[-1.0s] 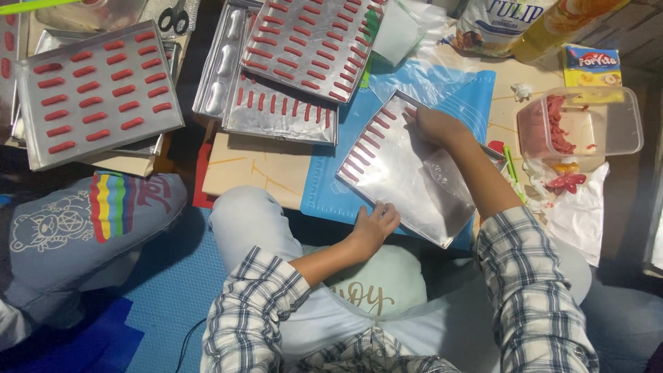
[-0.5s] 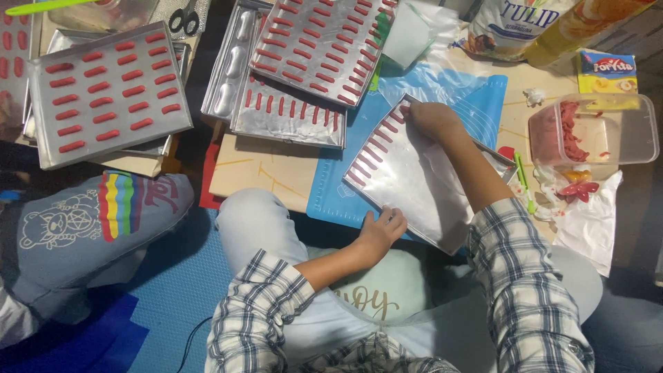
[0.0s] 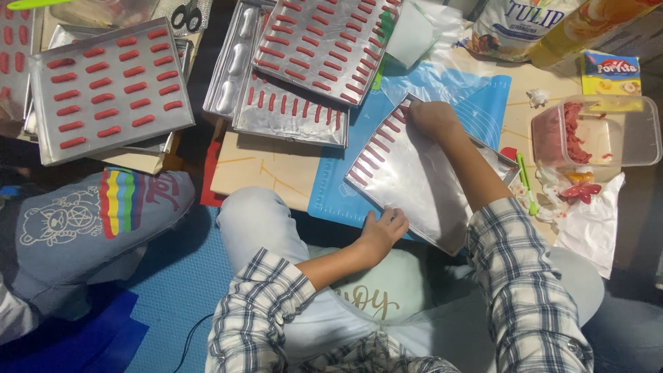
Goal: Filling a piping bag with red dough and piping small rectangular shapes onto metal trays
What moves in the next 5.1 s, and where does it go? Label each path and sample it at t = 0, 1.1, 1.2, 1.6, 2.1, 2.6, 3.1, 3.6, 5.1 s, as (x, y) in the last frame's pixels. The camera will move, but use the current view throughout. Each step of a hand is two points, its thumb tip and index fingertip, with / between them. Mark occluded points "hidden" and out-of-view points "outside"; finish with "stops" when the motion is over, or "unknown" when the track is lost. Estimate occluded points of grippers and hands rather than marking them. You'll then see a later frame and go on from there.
clear piping bag with red dough: (440, 147) (442, 149) (442, 150) (443, 151) (445, 152) (445, 154) (444, 158) (459, 205) (440, 214)
left hand: (371, 246)/(403, 221) (372, 246)/(403, 221) (371, 245)/(403, 221) (369, 246)/(403, 221) (370, 245)/(402, 221) (372, 244)/(403, 220) (386, 242)/(404, 220) (393, 219)/(397, 204) (421, 250)/(422, 224)
right hand: (416, 115)/(417, 114) (420, 119)/(421, 122) (422, 119)/(422, 121) (427, 118)/(425, 121) (428, 121)/(423, 124) (429, 121)/(426, 127) (421, 141)/(431, 142) (448, 181)/(447, 185) (454, 179)/(437, 180)

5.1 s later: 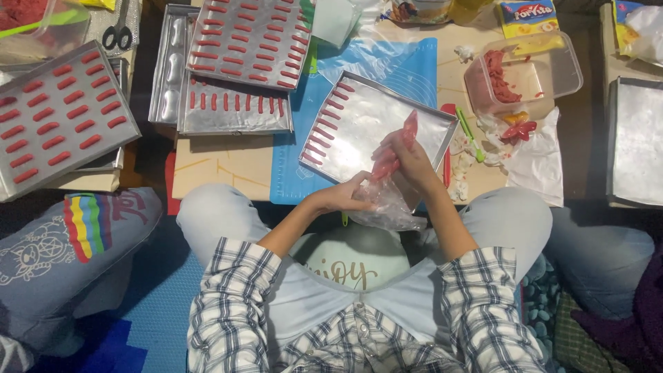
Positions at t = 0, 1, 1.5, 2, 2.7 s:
clear piping bag with red dough: (387, 171) (370, 157) (361, 152) (358, 156) (374, 162)
red spatula: (448, 150) (447, 143) (450, 140) (436, 151) (376, 157)
left hand: (377, 208)/(376, 185) (355, 162)/(356, 155) (327, 136)/(348, 133) (326, 132)/(343, 127) (385, 144)/(398, 157)
right hand: (391, 134)/(378, 140) (438, 167)/(450, 149) (445, 160)/(454, 166) (456, 167)/(451, 164) (403, 171)/(406, 175)

